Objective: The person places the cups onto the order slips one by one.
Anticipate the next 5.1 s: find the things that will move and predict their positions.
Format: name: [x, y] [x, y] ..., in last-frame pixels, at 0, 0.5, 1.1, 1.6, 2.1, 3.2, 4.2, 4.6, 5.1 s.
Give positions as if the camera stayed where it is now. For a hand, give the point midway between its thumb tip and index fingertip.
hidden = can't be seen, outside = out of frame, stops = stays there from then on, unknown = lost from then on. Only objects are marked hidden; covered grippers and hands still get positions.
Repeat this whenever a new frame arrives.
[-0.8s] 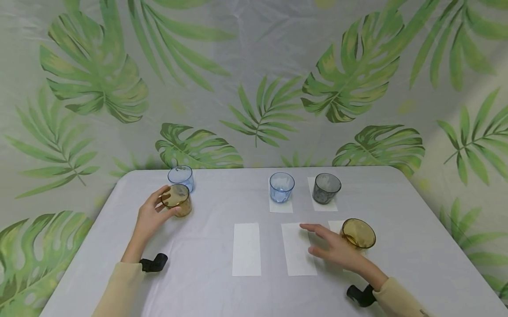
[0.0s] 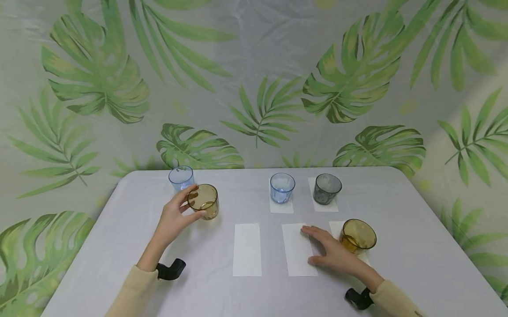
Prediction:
amber glass cup: [204, 202] [222, 205] [237, 212] [253, 219] [271, 227] [298, 238] [301, 240] stops
left hand: [205, 197] [223, 201] [240, 207] [255, 214] [273, 221] [299, 233] [303, 235] [304, 235] [297, 233]

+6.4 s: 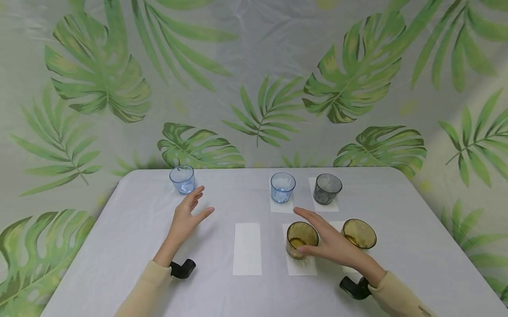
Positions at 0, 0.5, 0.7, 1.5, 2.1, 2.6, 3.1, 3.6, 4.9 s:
blue glass cup: [183, 180] [183, 180] [183, 180] [183, 180] [183, 180] [183, 180] [183, 180] [184, 180] [193, 181]
left hand: [213, 197] [193, 189] [189, 188] [183, 182] [184, 179] [184, 177] [184, 176] [183, 176] [193, 178]
right hand: [298, 227] [283, 226] [276, 228] [257, 237] [256, 242] [257, 244] stops

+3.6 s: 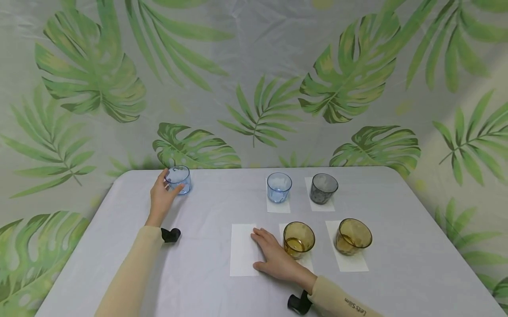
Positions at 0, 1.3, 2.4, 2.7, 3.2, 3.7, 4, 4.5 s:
blue glass cup: [179, 180] [188, 182] [208, 199] [214, 207] [226, 219] [235, 230] [237, 235] [241, 241]
left hand: [179, 176] [189, 178] [208, 196] [215, 204] [228, 215] [236, 226] [238, 231] [241, 237]

